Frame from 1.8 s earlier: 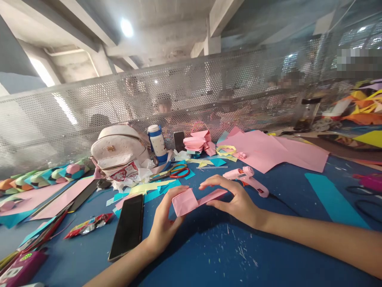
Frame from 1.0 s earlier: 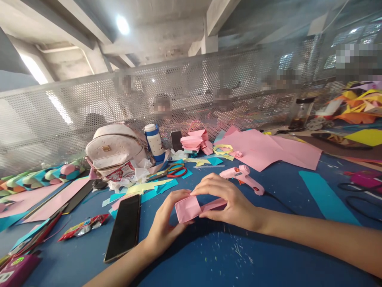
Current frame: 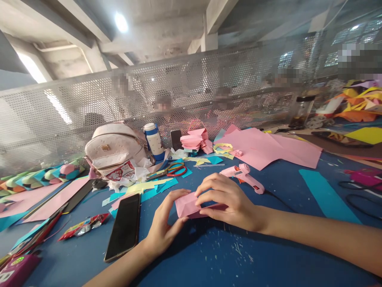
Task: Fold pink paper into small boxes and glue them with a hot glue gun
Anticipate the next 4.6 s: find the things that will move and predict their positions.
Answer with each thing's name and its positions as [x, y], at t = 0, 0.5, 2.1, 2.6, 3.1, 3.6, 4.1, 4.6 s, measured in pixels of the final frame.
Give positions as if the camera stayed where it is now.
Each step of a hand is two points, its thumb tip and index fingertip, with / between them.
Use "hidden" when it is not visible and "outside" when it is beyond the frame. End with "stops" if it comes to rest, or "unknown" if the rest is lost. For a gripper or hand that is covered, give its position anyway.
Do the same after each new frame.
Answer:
partly folded pink paper box: [191, 206] [191, 206] [196, 203] [194, 199] [192, 196] [196, 208] [198, 204] [198, 198]
left hand: [187, 215]/[188, 195] [188, 217]/[188, 196] [188, 208]/[183, 189] unknown

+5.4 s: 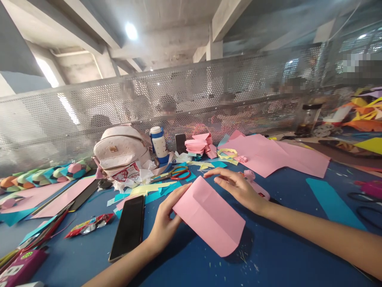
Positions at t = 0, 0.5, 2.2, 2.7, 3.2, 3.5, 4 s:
partly folded pink paper box: [208, 215] [216, 236] [206, 189] [213, 204] [207, 201] [201, 202] [202, 204]
left hand: [187, 205]/[191, 187] [197, 211]/[200, 193] [180, 190]/[193, 197] [189, 196]/[200, 202] [189, 196]/[191, 210] [186, 195]/[188, 209] [192, 201]/[191, 220]
right hand: [214, 178]/[206, 175] [207, 192]/[202, 192] unknown

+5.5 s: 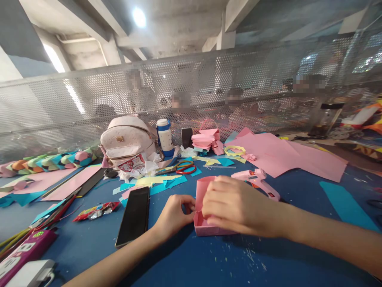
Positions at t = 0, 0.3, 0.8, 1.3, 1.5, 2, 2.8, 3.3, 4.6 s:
partly folded pink paper box: [204, 212] [212, 206] [212, 210] [213, 211] [212, 213] [216, 212] [216, 211] [220, 204] [217, 213]
left hand: [195, 215]/[198, 216] [200, 219]/[201, 219] [205, 232]/[202, 233] [208, 231]/[203, 236] [206, 232]/[200, 235] [208, 228]/[205, 234] [211, 227]/[212, 230] [207, 221]/[217, 231] [202, 204]/[209, 203]
right hand: [208, 218]/[209, 216] [223, 227]/[213, 227] [226, 235]/[221, 241] [225, 241]/[219, 244] [225, 239]/[225, 238] [226, 239]/[227, 238] [226, 241]/[218, 238] [222, 239]/[217, 234] [207, 201]/[210, 203]

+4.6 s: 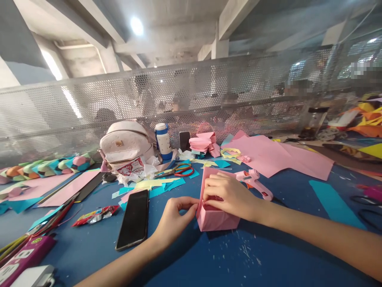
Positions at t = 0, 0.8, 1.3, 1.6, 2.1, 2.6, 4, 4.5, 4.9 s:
partly folded pink paper box: [214, 212] [207, 203] [206, 207] [206, 210] [210, 213] [210, 215] [210, 220] stops
left hand: [200, 204]/[206, 203] [217, 235]/[205, 189] [206, 215]/[203, 198] [206, 216]/[199, 196] [204, 218]/[197, 205] [201, 202]/[213, 202] [204, 221]/[207, 206] [222, 247]/[207, 194] [212, 244]/[196, 183]
right hand: [204, 201]/[207, 202] [211, 188]/[213, 193] [203, 195]/[202, 197] [203, 191]/[202, 196] [205, 191]/[203, 198] [207, 194]/[204, 202] [209, 203]/[208, 205] [210, 214]/[210, 217] [214, 210]/[210, 213]

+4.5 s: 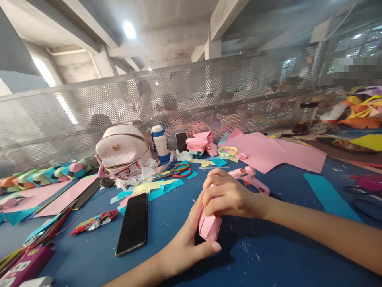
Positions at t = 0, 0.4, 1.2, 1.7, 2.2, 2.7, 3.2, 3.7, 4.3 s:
partly folded pink paper box: [209, 223] [209, 222] [192, 193] [201, 192] [201, 198] [199, 198] [202, 200] [205, 201] [205, 198]
left hand: [220, 245]/[205, 193] [210, 242]/[194, 183] [203, 212]/[182, 176] [197, 211]/[195, 185] [194, 203]/[199, 188] [192, 205]/[197, 188] [194, 210]/[204, 190] [196, 217]/[205, 192] [199, 218]/[204, 192]
right hand: [207, 213]/[207, 216] [210, 209]/[207, 212] [194, 207]/[200, 207] [192, 211]/[195, 217] [193, 207]/[198, 219] [194, 203]/[195, 214] [195, 199]/[198, 212] [196, 198]/[200, 210] [197, 196]/[203, 210]

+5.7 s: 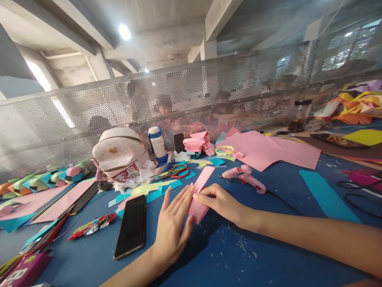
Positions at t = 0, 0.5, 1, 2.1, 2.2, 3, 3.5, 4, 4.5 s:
partly folded pink paper box: [201, 194] [197, 198] [196, 199] [194, 207] stops
left hand: [193, 214]/[197, 189] [196, 216]/[196, 192] [196, 218]/[197, 193] [196, 216]/[192, 190] [194, 213]/[191, 188] [193, 212]/[198, 198] stops
right hand: [192, 194]/[205, 211] [195, 196]/[199, 206] [198, 192]/[200, 204] [197, 192]/[198, 195] [197, 191]/[198, 195] [200, 189]/[197, 192] [199, 189]/[197, 192] stops

